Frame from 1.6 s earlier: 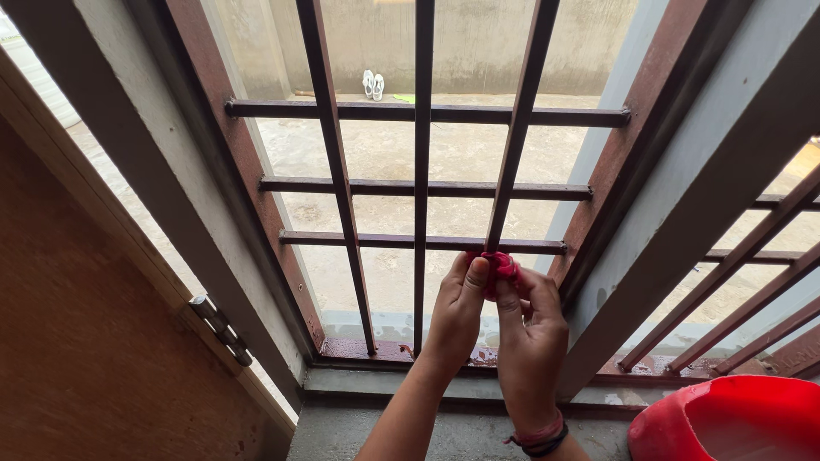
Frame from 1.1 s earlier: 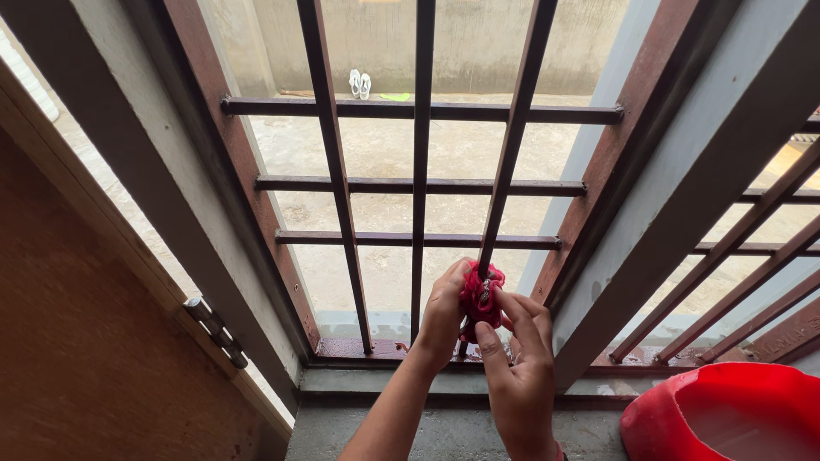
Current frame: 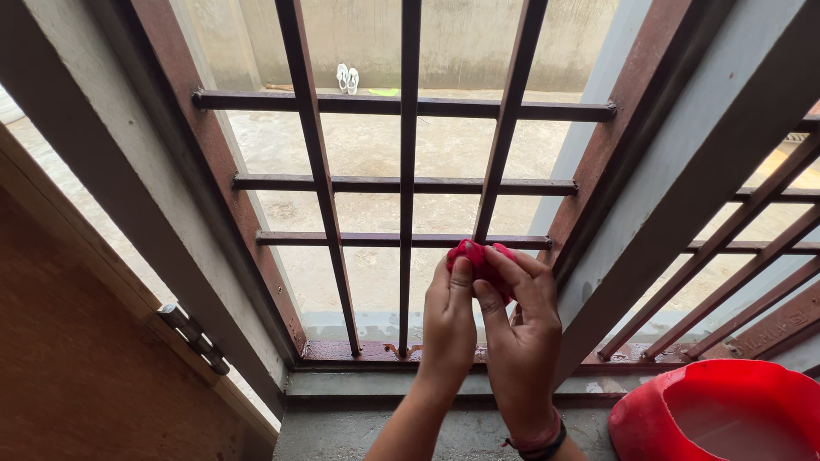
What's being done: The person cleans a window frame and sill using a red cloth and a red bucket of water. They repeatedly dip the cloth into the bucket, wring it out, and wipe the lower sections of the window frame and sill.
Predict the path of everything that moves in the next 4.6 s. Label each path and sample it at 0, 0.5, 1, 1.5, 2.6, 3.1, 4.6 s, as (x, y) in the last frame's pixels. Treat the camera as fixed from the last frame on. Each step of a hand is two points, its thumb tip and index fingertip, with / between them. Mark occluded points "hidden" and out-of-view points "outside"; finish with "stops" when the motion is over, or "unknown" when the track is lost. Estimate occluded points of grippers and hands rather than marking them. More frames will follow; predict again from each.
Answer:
red cloth: (480, 264) (464, 316) (464, 309) (466, 372) (410, 374) (426, 408) (440, 347)
left hand: (464, 262)/(486, 261) (456, 303)/(473, 306) (457, 299)/(468, 306) (463, 383)/(445, 353) (425, 420)/(402, 380) (418, 425)/(411, 409) (451, 388)/(442, 348)
right hand: (478, 288)/(486, 255) (463, 323)/(463, 308) (468, 311)/(467, 302) (480, 388)/(486, 356) (431, 398)/(425, 344) (454, 418)/(430, 386) (467, 378)/(467, 344)

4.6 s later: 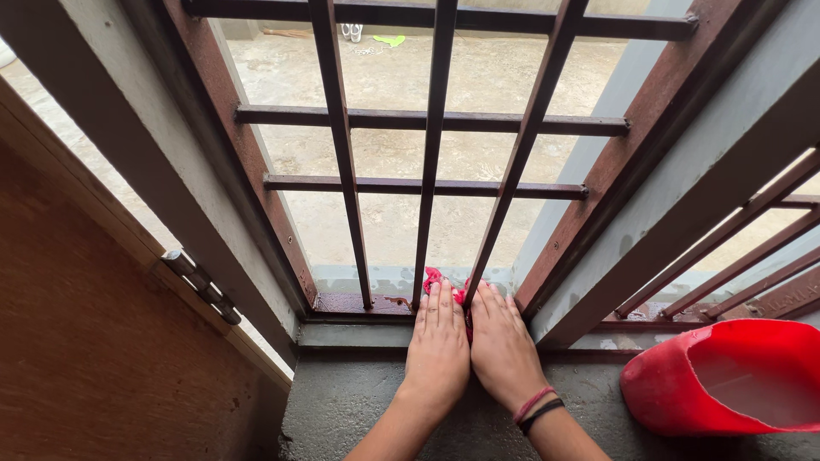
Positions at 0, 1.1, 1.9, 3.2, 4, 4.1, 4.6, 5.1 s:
red cloth: (451, 293) (459, 312) (406, 325) (410, 310) (436, 349) (433, 349) (424, 352) (514, 373)
left hand: (460, 333)/(452, 294) (474, 366)/(473, 316) (407, 347)/(400, 319) (427, 335)/(420, 320) (441, 374)/(436, 353) (440, 376)/(436, 359) (424, 372)/(423, 368) (515, 396)/(505, 380)
right hand: (478, 323)/(478, 290) (487, 370)/(488, 330) (437, 347)/(417, 315) (458, 334)/(432, 313) (464, 367)/(443, 348) (463, 369)/(440, 351) (452, 377)/(434, 361) (540, 380)/(518, 365)

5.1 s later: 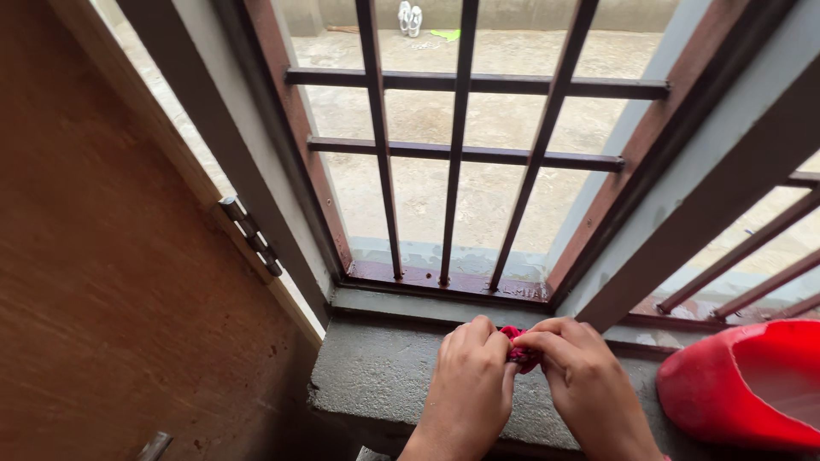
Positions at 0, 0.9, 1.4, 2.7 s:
red cloth: (518, 348) (795, 376) (790, 372) (804, 353)
left hand: (516, 369)/(507, 352) (751, 383)/(748, 377) (751, 390)/(735, 366) (791, 382)/(760, 356)
right hand: (544, 358)/(523, 341) (802, 392)/(776, 376) outside/(783, 360) outside/(792, 343)

